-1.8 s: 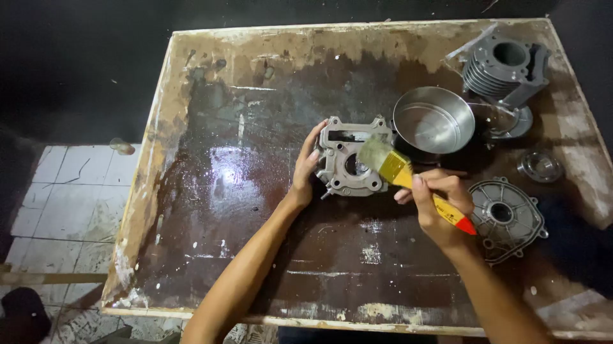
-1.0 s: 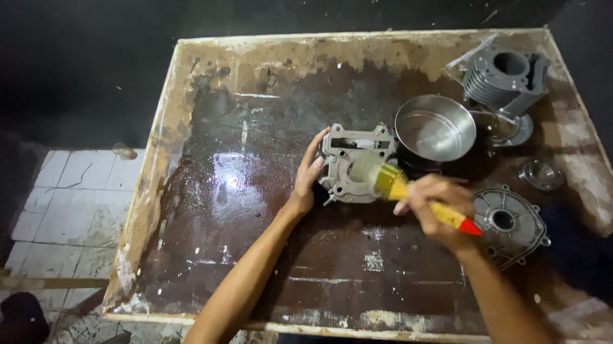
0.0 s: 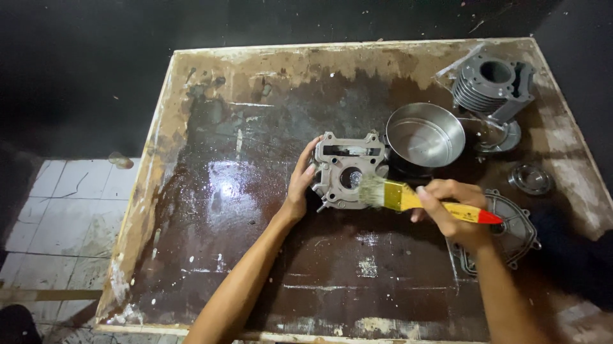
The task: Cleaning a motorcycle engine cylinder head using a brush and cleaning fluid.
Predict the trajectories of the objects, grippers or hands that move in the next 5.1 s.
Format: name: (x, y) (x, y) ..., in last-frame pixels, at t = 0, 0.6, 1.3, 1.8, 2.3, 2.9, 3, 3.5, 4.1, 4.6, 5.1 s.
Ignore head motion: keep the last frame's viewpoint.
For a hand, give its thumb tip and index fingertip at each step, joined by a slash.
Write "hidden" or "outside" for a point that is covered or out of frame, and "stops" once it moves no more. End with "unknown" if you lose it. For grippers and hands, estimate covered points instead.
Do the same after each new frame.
grey metal cylinder head: (350, 171) (350, 172) (352, 172) (353, 173) (351, 171) (350, 172) (353, 173) (352, 171) (355, 173) (353, 173) (352, 157)
yellow paintbrush with red tip: (423, 201) (429, 190) (413, 204) (421, 195) (425, 186) (422, 191) (407, 204) (416, 192) (419, 196) (427, 191) (443, 184)
left hand: (312, 170)/(319, 139) (313, 168)/(320, 139) (313, 171)/(320, 139) (315, 171)/(321, 140) (314, 169)/(321, 139) (314, 170)/(321, 140) (314, 170)/(321, 140) (315, 169)/(322, 139) (330, 220)/(321, 137) (335, 201)/(363, 172) (350, 197)/(357, 156)
right hand: (423, 196)/(428, 203) (430, 182)/(436, 192) (409, 203)/(415, 209) (420, 190)/(428, 195) (427, 183)/(431, 189) (424, 186)/(430, 191) (404, 204)/(407, 207) (416, 190)/(422, 195) (416, 192)/(423, 200) (423, 185)/(430, 192) (445, 176)/(454, 183)

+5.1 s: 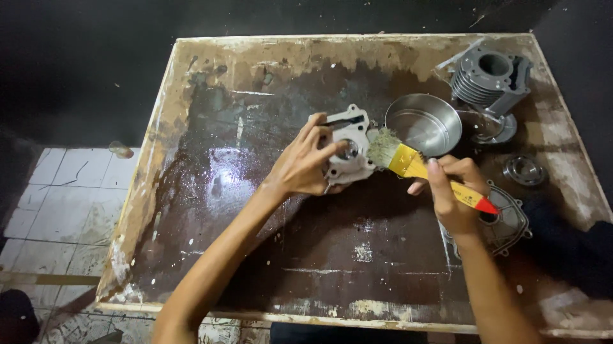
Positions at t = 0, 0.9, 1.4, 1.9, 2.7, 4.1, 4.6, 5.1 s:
grey metal cylinder head: (344, 148) (340, 145) (331, 149) (340, 142) (336, 146) stops
yellow paintbrush with red tip: (429, 174) (416, 175) (411, 173) (400, 185) (402, 187) (421, 169) (408, 181) (404, 181)
left hand: (341, 187)/(348, 146) (347, 172)/(330, 134) (332, 177)/(315, 146) (349, 168)/(325, 142) (340, 190)/(318, 126) (330, 184)/(324, 127) stops
right hand: (431, 166)/(440, 173) (415, 171)/(422, 179) (412, 172)/(419, 175) (399, 180)/(406, 185) (400, 181)/(410, 188) (426, 162)/(437, 169) (408, 176)/(417, 182) (400, 182)/(411, 183)

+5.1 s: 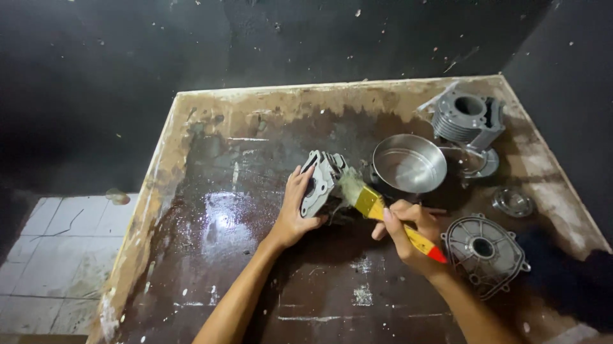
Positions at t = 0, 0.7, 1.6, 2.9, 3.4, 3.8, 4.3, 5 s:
yellow paintbrush with red tip: (389, 215) (389, 211) (393, 206) (396, 206) (398, 205) (386, 208) stops
right hand: (386, 216)/(396, 216) (388, 211)/(396, 212) (391, 206)/(398, 208) (400, 202)/(408, 207) (402, 200)/(409, 205) (383, 207)/(393, 209) (390, 204)/(401, 210) (387, 204)/(395, 210)

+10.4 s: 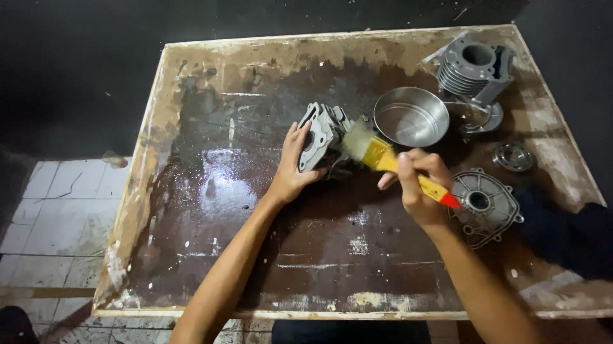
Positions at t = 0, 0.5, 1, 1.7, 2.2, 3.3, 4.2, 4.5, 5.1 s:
grey metal cylinder head: (325, 140) (326, 139) (327, 137) (326, 135) (324, 133) (324, 130) (326, 129) stops
yellow paintbrush with red tip: (398, 166) (393, 170) (378, 182) (398, 163) (397, 161) (396, 156) (392, 160) (390, 161) (388, 164)
left hand: (321, 174)/(307, 122) (321, 173)/(308, 122) (320, 173)/(307, 121) (324, 170)/(308, 120) (326, 166)/(305, 116) (326, 162)/(302, 114) stops
right hand: (402, 161)/(409, 164) (393, 162)/(402, 168) (375, 177)/(380, 182) (400, 160)/(408, 165) (398, 157)/(407, 163) (399, 154)/(408, 156) (389, 157)/(400, 159) (386, 158)/(396, 160) (384, 160)/(392, 163)

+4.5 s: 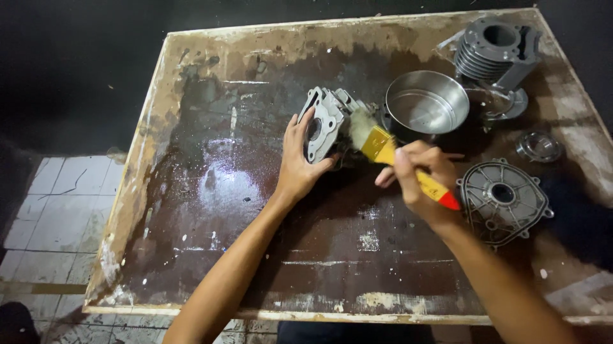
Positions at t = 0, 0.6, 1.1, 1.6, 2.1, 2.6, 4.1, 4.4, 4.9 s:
yellow paintbrush with red tip: (400, 160) (399, 163) (400, 159) (409, 155) (394, 163) (403, 152) (398, 152) (399, 154) (415, 146)
right hand: (396, 156)/(407, 158) (395, 158)/(403, 161) (397, 158)/(408, 160) (412, 151)/(421, 156) (388, 162)/(399, 167) (400, 151)/(411, 153) (396, 153)/(405, 149) (396, 155)/(409, 155) (419, 144)/(428, 147)

